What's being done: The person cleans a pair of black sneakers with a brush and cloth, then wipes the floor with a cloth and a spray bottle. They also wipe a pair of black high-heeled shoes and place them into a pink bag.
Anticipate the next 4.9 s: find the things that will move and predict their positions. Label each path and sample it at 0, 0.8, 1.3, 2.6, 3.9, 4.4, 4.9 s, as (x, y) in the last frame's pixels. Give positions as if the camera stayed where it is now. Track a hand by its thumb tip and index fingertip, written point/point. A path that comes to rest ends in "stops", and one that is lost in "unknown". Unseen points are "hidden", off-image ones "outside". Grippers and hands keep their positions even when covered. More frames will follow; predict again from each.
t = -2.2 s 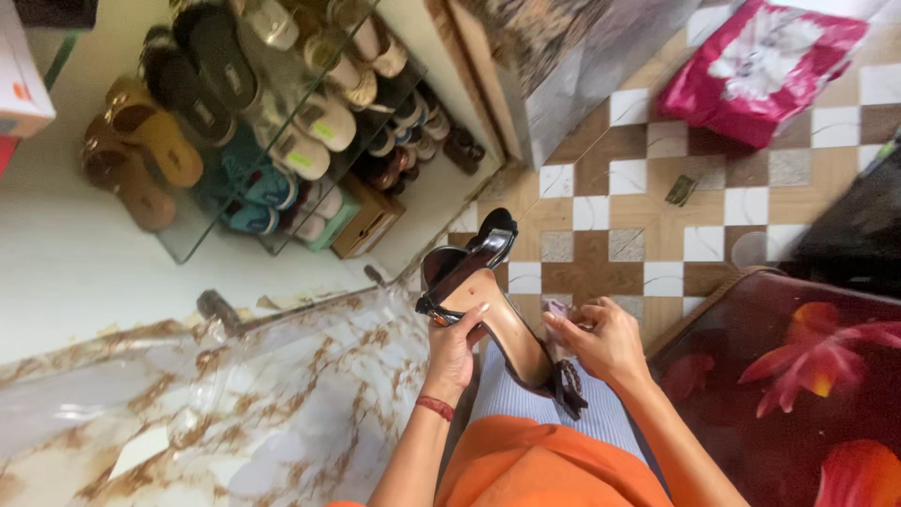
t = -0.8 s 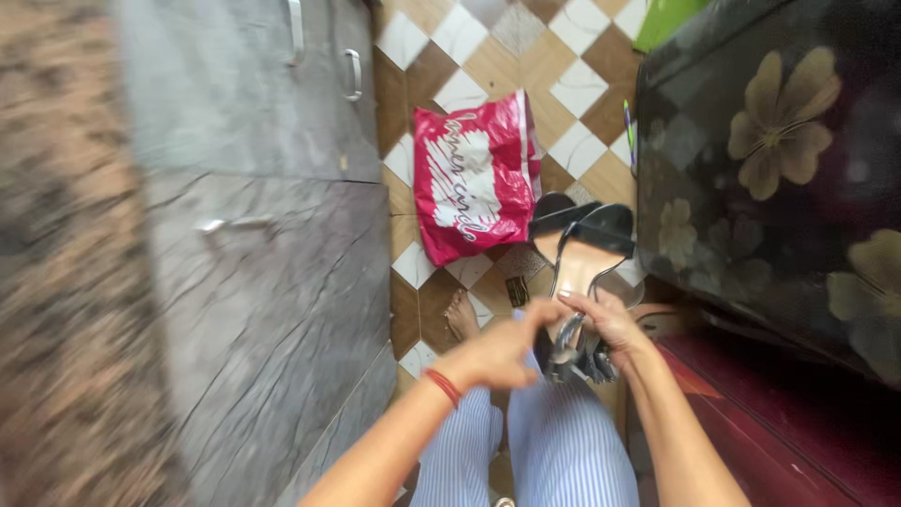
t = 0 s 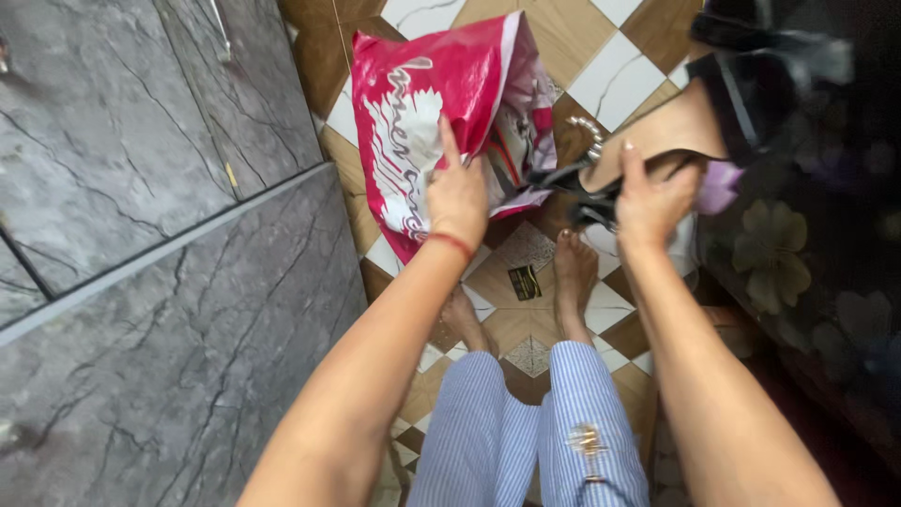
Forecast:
pair of black high-heeled shoes: (693, 130) (498, 107) (498, 107) hidden hidden hidden hidden
pink plastic bag: (445, 130) (462, 128) (446, 158) (459, 218) stops
purple patterned cloth: (718, 186) (540, 196) (501, 166) outside outside outside outside
left hand: (471, 175)/(475, 153) (495, 235)/(478, 148) (447, 209)/(383, 159) outside outside outside outside
right hand: (628, 144)/(670, 150) (478, 167)/(494, 158) (462, 217)/(463, 199) outside outside outside outside

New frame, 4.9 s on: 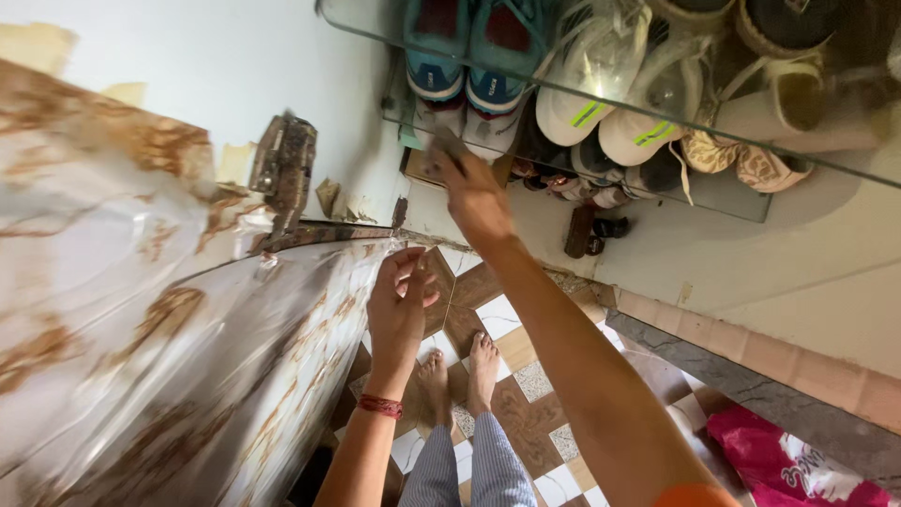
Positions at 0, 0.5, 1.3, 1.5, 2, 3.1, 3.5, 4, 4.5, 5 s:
purple patterned cloth: (446, 151) (709, 243) (632, 247) (544, 293) (529, 267) (548, 316) (521, 338) (559, 327) (591, 399) (591, 399)
left hand: (421, 263)/(421, 254) (470, 258)/(468, 247) (455, 266)/(455, 254) (450, 270)/(452, 258) (419, 267)/(425, 262) (471, 281)/(471, 278) (499, 297)/(499, 293) (533, 314)/(537, 311) (532, 324)/(529, 315) (509, 299)/(532, 296)
right hand: (465, 195)/(443, 161) (723, 231)/(724, 235) (641, 238)/(647, 232) (553, 284)/(560, 276) (481, 262)/(485, 251) (533, 326)/(539, 312) (529, 353)/(532, 345) (561, 349)/(577, 342) (562, 366)/(561, 367) (557, 321)/(553, 305)

